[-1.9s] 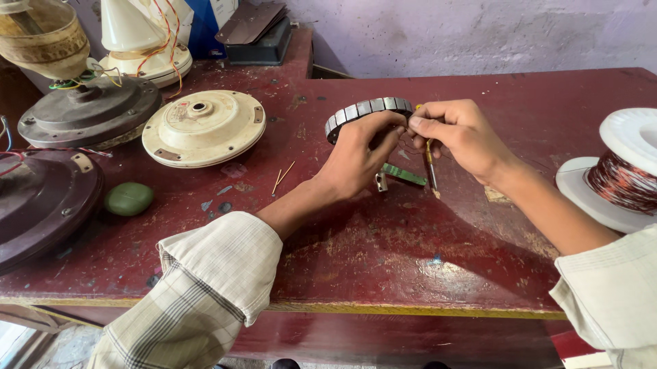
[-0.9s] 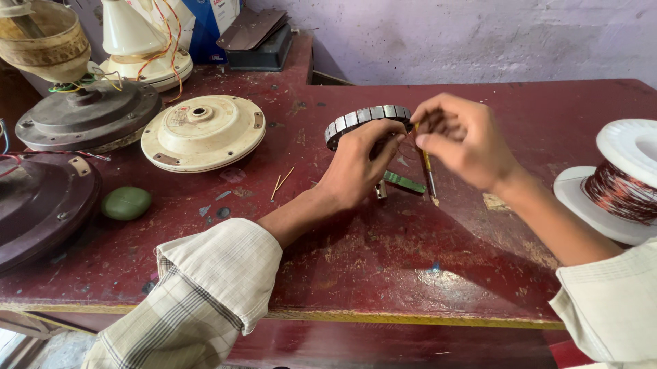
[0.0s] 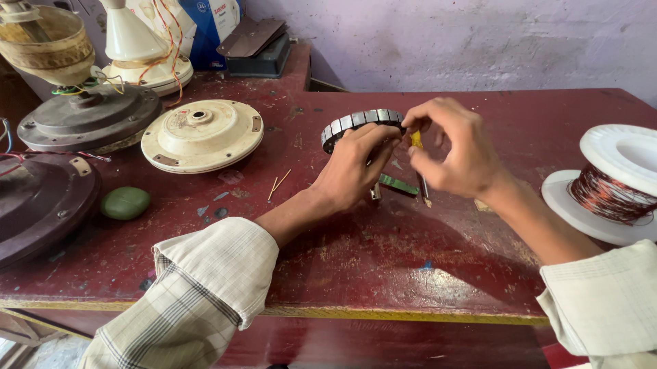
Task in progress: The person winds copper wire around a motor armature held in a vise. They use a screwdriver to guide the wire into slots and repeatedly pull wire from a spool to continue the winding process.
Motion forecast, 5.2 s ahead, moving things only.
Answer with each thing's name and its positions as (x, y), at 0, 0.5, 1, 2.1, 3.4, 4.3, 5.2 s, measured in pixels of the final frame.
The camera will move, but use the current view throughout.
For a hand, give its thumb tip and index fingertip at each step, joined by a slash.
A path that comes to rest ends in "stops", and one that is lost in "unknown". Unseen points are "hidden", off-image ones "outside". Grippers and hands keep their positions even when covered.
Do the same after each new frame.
thin copper wire strand: (404, 133) (400, 135) (405, 134) (394, 136) (399, 146) (403, 146) (401, 141)
left hand: (394, 146)/(399, 133) (396, 142)/(398, 134) (396, 138)/(395, 133) (388, 139)/(390, 137) (392, 157)/(396, 146) stops
right hand: (411, 147)/(408, 132) (405, 138)/(407, 130) (413, 130)/(408, 147) (402, 141)/(405, 130) (412, 148)/(407, 143) (416, 141)/(406, 144) (409, 137)/(405, 141)

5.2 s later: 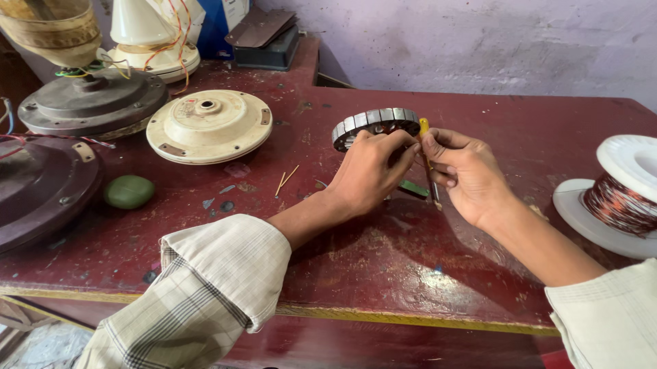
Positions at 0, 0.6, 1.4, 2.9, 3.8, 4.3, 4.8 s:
thin copper wire strand: (421, 142) (420, 145) (419, 146) (434, 133) (425, 141) (427, 141) (435, 144)
left hand: (416, 150)/(414, 147) (414, 148)/(415, 146) (412, 150)/(416, 145) (403, 152)/(423, 121) (420, 142)/(419, 144) (423, 139)/(423, 142) (427, 156)/(427, 145)
right hand: (428, 139)/(424, 142) (427, 142)/(424, 141) (428, 150)/(427, 146) (446, 143)/(441, 145) (442, 136)/(435, 141) (429, 142)/(434, 139) (444, 146)/(435, 136)

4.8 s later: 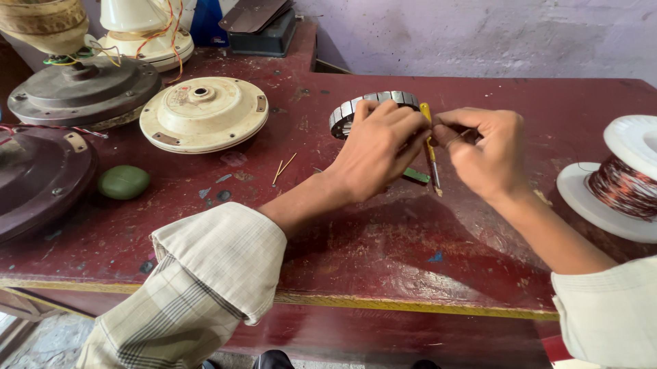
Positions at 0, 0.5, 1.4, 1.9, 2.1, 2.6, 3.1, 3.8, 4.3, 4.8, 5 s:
slotted metal motor armature with shaft: (373, 107) (373, 108) (377, 104) (373, 108) (375, 110) (376, 113) (386, 115) stops
thin copper wire strand: (432, 127) (425, 128) (430, 130) (423, 121) (424, 126) (428, 138) (470, 127) (410, 119) (402, 108) (415, 92) (395, 74)
left hand: (424, 140)/(424, 129) (416, 132)/(416, 128) (423, 139)/(427, 129) (416, 123)/(415, 134) (420, 126)/(418, 132) (416, 153)/(420, 137) (378, 115)/(372, 96) (381, 119)/(373, 101) (382, 122)/(375, 93) (385, 122)/(379, 94) (383, 121)/(377, 88)
right hand: (442, 129)/(432, 120) (430, 129)/(431, 127) (442, 130)/(430, 135) (432, 131)/(433, 126) (431, 136)/(431, 129) (440, 146)/(435, 143) (488, 120)/(488, 152) (406, 120)/(422, 104) (405, 110)/(421, 90) (415, 83)/(410, 87) (406, 64)/(401, 69)

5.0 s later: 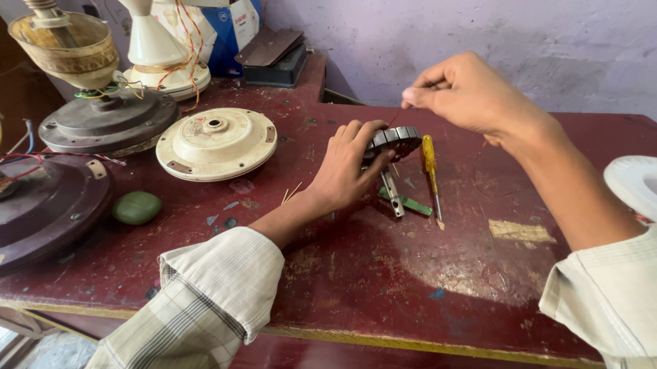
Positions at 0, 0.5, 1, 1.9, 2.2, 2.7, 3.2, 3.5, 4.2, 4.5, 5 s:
slotted metal motor armature with shaft: (391, 145) (381, 147) (396, 140) (392, 142) (393, 143) (388, 142) (388, 143) (389, 143) (374, 141) (385, 142) (396, 139)
thin copper wire strand: (400, 110) (385, 143) (383, 180) (426, 138) (418, 154) (412, 163) (422, 142) (421, 126) (450, 228) (402, 135) (411, 220)
left hand: (390, 153)/(384, 122) (386, 151)/(378, 125) (391, 151)/(385, 123) (378, 160)/(381, 125) (372, 167)/(376, 131) (374, 169)/(378, 131) (374, 171)/(376, 130) (372, 171)/(375, 129) (377, 155)/(375, 132) (380, 155)/(378, 129) (377, 156)/(384, 122)
right hand: (411, 101)/(406, 105) (386, 140)/(373, 141) (409, 229)/(415, 231) (422, 135)/(434, 138) (414, 151)/(435, 155) (413, 160)/(423, 170) (430, 135)/(421, 145) (431, 123)/(424, 133) (403, 167)/(414, 171) (410, 133)/(403, 139) (422, 214)/(424, 219)

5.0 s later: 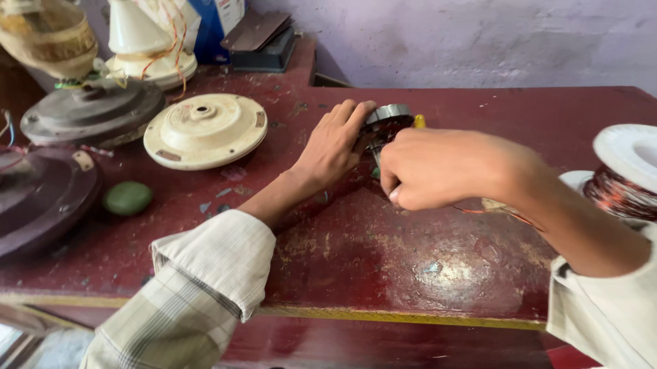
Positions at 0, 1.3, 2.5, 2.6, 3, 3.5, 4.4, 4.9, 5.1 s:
slotted metal motor armature with shaft: (383, 123) (363, 133) (379, 128) (379, 128) (377, 126) (365, 131) (361, 128) (363, 130) (371, 129)
thin copper wire strand: (398, 203) (453, 151) (449, 148) (447, 142) (454, 139) (441, 131) (489, 128) (501, 128) (483, 100)
left hand: (365, 140)/(371, 105) (401, 169)/(388, 175) (365, 121)/(354, 141) (365, 122)/(353, 142) (358, 117)/(350, 138) (401, 162)/(399, 129) (396, 158)/(394, 168) (417, 190)/(411, 184) (414, 193)/(421, 180)
right hand: (409, 196)/(411, 202) (460, 141)/(455, 154) (463, 152)/(455, 152) (463, 141)/(453, 139) (474, 139)/(462, 153) (461, 136)/(449, 129) (509, 92)/(515, 134) (536, 98)/(530, 128) (503, 93)/(493, 100)

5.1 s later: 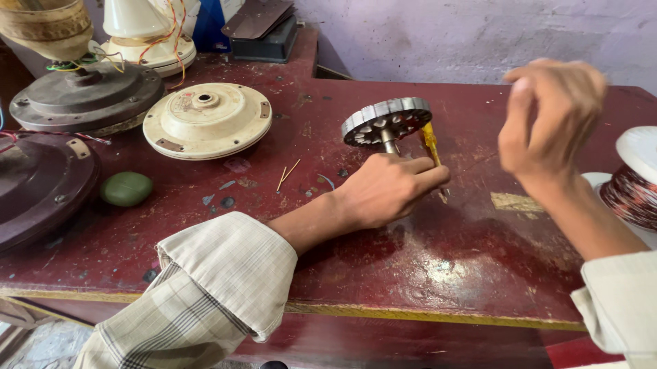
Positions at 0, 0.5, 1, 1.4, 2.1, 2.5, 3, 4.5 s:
thin copper wire strand: (503, 92) (450, 146) (505, 132) (466, 142) (421, 126) (430, 129) (428, 111) (406, 75)
left hand: (430, 188)/(437, 174) (397, 155)/(428, 118) (393, 142)/(390, 94) (393, 132)/(388, 101) (395, 133)/(387, 103) (388, 134)/(386, 106) (386, 145)/(386, 107) (389, 130)/(385, 93)
right hand: (526, 85)/(513, 92) (455, 148)/(467, 169) (537, 103)/(540, 135) (538, 97)/(533, 121) (420, 148)/(421, 126) (434, 131)/(414, 140) (435, 113)/(419, 123) (418, 60)/(407, 70)

